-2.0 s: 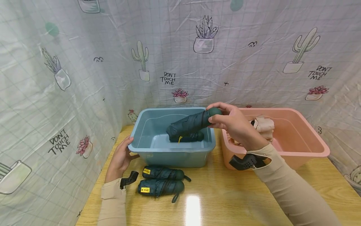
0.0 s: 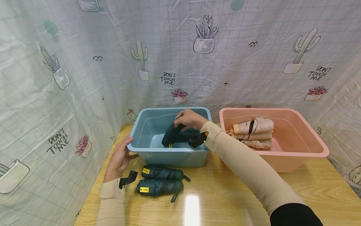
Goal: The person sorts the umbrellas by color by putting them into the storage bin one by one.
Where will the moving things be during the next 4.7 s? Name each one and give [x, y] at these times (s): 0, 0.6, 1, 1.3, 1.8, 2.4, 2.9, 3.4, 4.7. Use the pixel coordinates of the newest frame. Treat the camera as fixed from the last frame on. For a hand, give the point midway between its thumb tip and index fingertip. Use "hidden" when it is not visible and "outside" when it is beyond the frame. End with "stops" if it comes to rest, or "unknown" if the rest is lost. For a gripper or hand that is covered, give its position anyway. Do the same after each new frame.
dark green folded umbrella: [174, 134] [176, 138] [181, 139] [185, 140] [186, 143] stops
right hand: [173, 124] [175, 129] [180, 126] [182, 129] [181, 126] [184, 129] [179, 159] [175, 183] [171, 182]

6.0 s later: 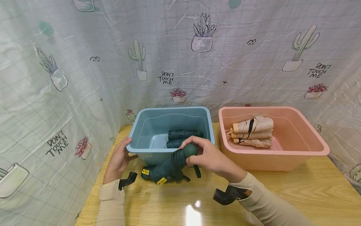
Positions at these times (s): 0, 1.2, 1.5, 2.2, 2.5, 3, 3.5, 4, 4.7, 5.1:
dark green folded umbrella: [173, 165] [174, 124] [174, 119] [176, 118] [176, 120] [179, 125] [183, 129] [185, 134] stops
right hand: [182, 155] [187, 115] [185, 109] [183, 110] [181, 112] [183, 117] [184, 116] [183, 116] [178, 128] [175, 147]

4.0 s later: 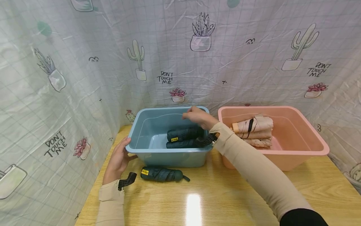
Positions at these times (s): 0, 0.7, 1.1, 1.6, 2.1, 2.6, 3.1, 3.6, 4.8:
right hand: [182, 116] [177, 128] [174, 146] [172, 171] [173, 177] [172, 178] [170, 183] [169, 178] [170, 174]

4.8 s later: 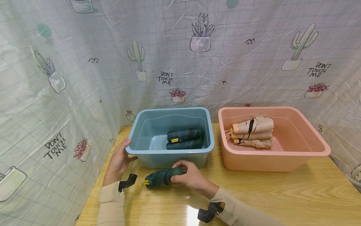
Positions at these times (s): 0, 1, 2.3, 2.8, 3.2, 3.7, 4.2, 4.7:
dark green folded umbrella: [165, 177] [165, 175] [172, 133] [176, 120] [178, 118] [180, 120] [181, 123] [184, 125]
right hand: [171, 176] [172, 171] [183, 127] [185, 113] [183, 111] [183, 114] [187, 117] [186, 117]

